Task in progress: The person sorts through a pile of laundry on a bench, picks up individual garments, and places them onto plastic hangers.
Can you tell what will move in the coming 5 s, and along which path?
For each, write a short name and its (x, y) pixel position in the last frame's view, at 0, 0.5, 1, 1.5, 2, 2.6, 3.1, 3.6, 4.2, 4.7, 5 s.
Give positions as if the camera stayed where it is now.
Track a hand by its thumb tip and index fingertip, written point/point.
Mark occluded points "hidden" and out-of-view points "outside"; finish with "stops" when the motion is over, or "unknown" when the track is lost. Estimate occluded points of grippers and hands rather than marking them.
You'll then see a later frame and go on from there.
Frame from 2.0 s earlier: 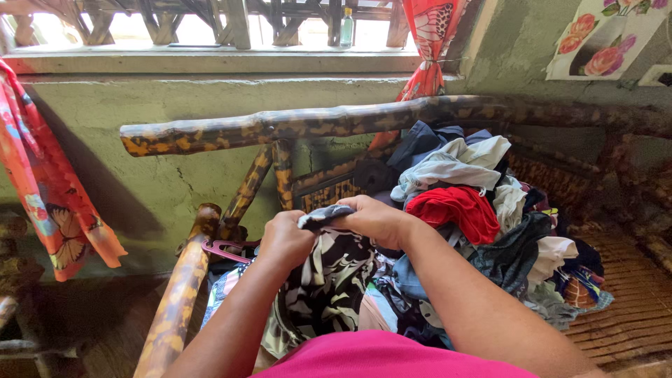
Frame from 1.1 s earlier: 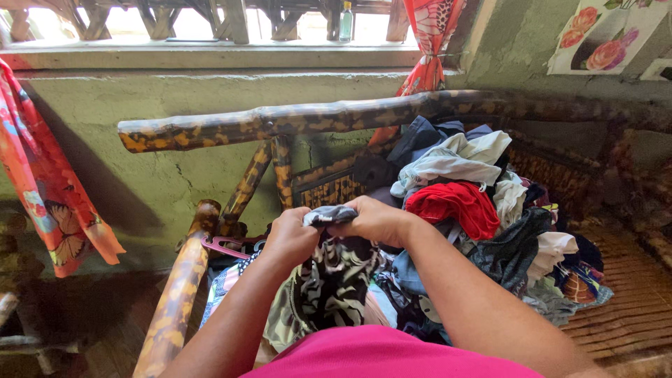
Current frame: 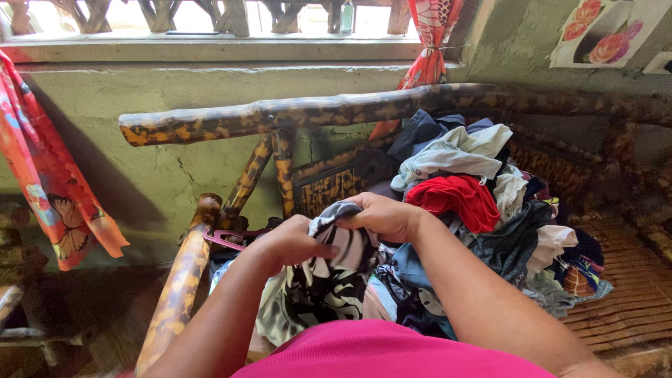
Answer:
black and white leaf-print garment: (328, 268) (328, 261) (321, 260) (331, 256) (322, 256) (329, 253) (332, 250) (328, 250) (329, 255) (340, 263) (342, 229)
left hand: (336, 254)/(331, 251) (309, 190)/(333, 198) (310, 191)/(327, 200) (318, 192)/(340, 199) (314, 180)/(345, 202) (307, 181)/(332, 199) (308, 189)/(333, 201) (304, 187)/(316, 196) (298, 191)/(315, 201) (332, 210)/(329, 204) (284, 230)/(285, 222)
right hand: (337, 225)/(325, 221) (342, 191)/(337, 182) (329, 206)/(335, 206) (341, 177)/(338, 188) (332, 189)/(330, 196) (333, 217)/(335, 211) (350, 175)/(348, 183) (348, 178)/(339, 188) (345, 194)/(345, 200) (329, 206)/(322, 211) (359, 137)/(354, 143)

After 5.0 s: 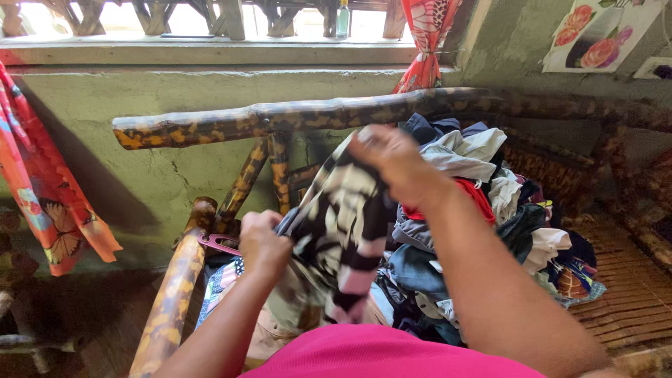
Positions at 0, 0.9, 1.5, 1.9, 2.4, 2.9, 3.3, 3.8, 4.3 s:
black and white leaf-print garment: (338, 231) (315, 270) (322, 270) (325, 269) (326, 267) (328, 265) stops
left hand: (280, 232)/(281, 224) (322, 206)/(311, 194) (323, 221)/(319, 212) (302, 233)/(306, 213) (310, 229)/(309, 220) (297, 206)/(296, 201) (324, 233)/(315, 222) (316, 220)/(317, 223) (302, 217)/(310, 204)
right hand: (354, 139)/(349, 146) (330, 193)/(323, 190) (324, 204)/(322, 206) (312, 223)/(319, 214) (328, 205)/(327, 206) (330, 212)/(335, 205) (345, 200)/(351, 197) (335, 223)/(329, 216) (328, 225)/(324, 216)

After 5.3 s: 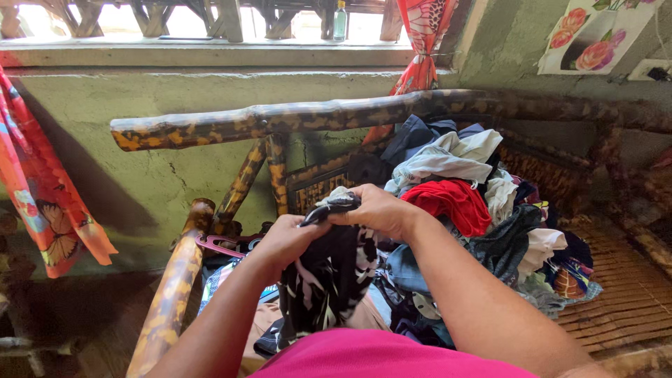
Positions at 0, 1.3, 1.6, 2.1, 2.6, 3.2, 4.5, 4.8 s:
black and white leaf-print garment: (329, 268) (320, 239) (312, 240) (321, 236) (324, 253) (315, 247) (316, 236) (317, 246)
left hand: (328, 226)/(329, 239) (299, 176)/(326, 191) (294, 175)/(316, 190) (294, 173)/(319, 188) (335, 221)/(342, 225) (315, 193)/(334, 209) (301, 182)/(320, 194) (303, 180)/(324, 192)
right hand: (332, 222)/(328, 213) (337, 175)/(339, 184) (326, 203)/(326, 204) (355, 196)/(356, 200) (354, 184)/(352, 185) (328, 192)/(320, 199) (352, 167)/(326, 176) (329, 200)/(319, 202)

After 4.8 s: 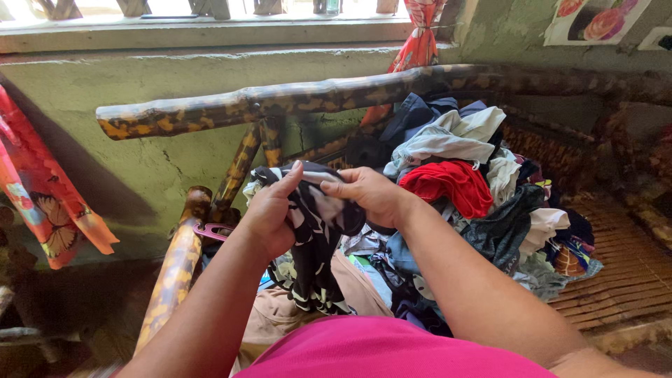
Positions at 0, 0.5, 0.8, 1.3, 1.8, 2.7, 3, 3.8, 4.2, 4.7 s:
black and white leaf-print garment: (315, 231) (314, 230) (314, 226) (328, 205) (316, 198) (311, 225) (291, 223) (288, 230) (304, 218) (300, 241)
left hand: (299, 163)/(321, 176) (300, 159)/(317, 174) (291, 167)/(312, 177) (235, 155)/(257, 163) (228, 122)/(243, 122) (257, 171)/(259, 170) (198, 135)/(242, 147) (253, 173)/(251, 160) (291, 213)/(297, 204) (264, 173)/(286, 178)
right hand: (327, 184)/(316, 186) (320, 194)/(314, 197) (337, 174)/(332, 185) (407, 129)/(394, 134) (398, 156)/(393, 139) (353, 117)/(344, 131) (336, 152)/(323, 163) (313, 172)/(290, 174) (311, 144)/(300, 155) (309, 195)/(325, 206)

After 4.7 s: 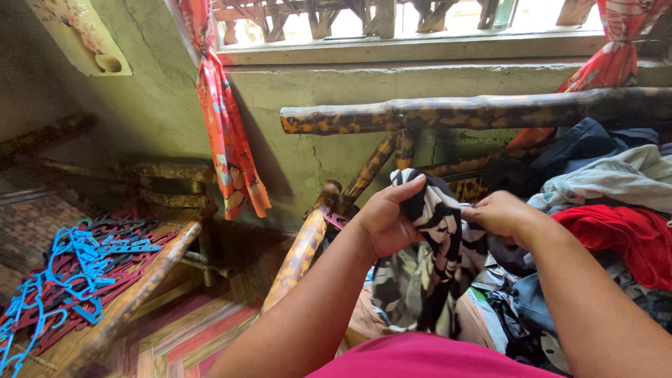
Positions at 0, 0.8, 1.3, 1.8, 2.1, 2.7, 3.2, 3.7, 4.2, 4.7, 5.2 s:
black and white leaf-print garment: (436, 252) (475, 230) (454, 256) (447, 221) (444, 216) (435, 220) (437, 217) (664, 121) (578, 164) stops
tan sleeveless top: (370, 320) (370, 320) (370, 320) (370, 320) (370, 320) (370, 320) (370, 320) (370, 320) (370, 320) (449, 286) (400, 232)
dark gray plastic hanger: (395, 282) (395, 282) (395, 282) (395, 282) (395, 282) (395, 282) (395, 282) (395, 282) (395, 282) (426, 247) (422, 184)
left hand: (418, 178)/(438, 187) (429, 199)/(463, 193) (444, 178)/(466, 185) (393, 147)/(420, 139) (362, 126)/(405, 137) (359, 174)/(379, 181) (418, 91)/(448, 119) (449, 202)/(452, 216) (381, 269)/(369, 266) (385, 283)/(380, 269) (397, 205)/(398, 197)
right hand: (453, 208)/(468, 223) (493, 143)/(487, 154) (474, 184)/(462, 188) (500, 185)/(454, 217) (554, 160)/(535, 147) (552, 165)/(532, 178) (440, 247)/(440, 241) outside (567, 258)/(553, 263) (484, 278)/(481, 277) (444, 206)/(444, 197)

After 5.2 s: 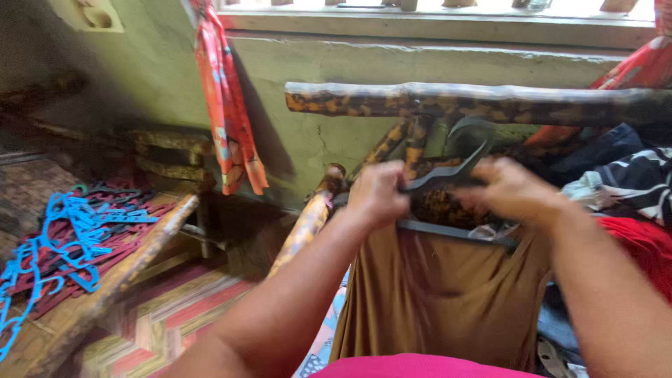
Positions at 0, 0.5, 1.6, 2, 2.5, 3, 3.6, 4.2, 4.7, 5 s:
tan sleeveless top: (441, 294) (446, 279) (423, 298) (423, 298) (423, 298) (423, 298) (425, 305) (463, 308) (487, 281) (478, 255)
dark gray plastic hanger: (454, 194) (493, 148) (541, 142) (528, 145) (433, 153) (130, 141) hidden hidden hidden hidden
left hand: (402, 193)/(404, 184) (405, 147)/(412, 138) (460, 159)/(469, 160) (482, 183)/(484, 185) (408, 199)/(408, 200) (147, 150)/(146, 155) (388, 236)/(385, 243) (437, 286)/(438, 296) (482, 161)/(495, 145) (500, 159)/(495, 142)
right hand: (453, 197)/(453, 187) (507, 125)/(520, 141) (577, 161)/(561, 151) (566, 154)/(547, 151) (477, 174)/(465, 183) (476, 240)/(473, 243) (510, 283)/(510, 288) (468, 324)/(478, 334) (466, 240)/(471, 216) (507, 192)/(489, 185)

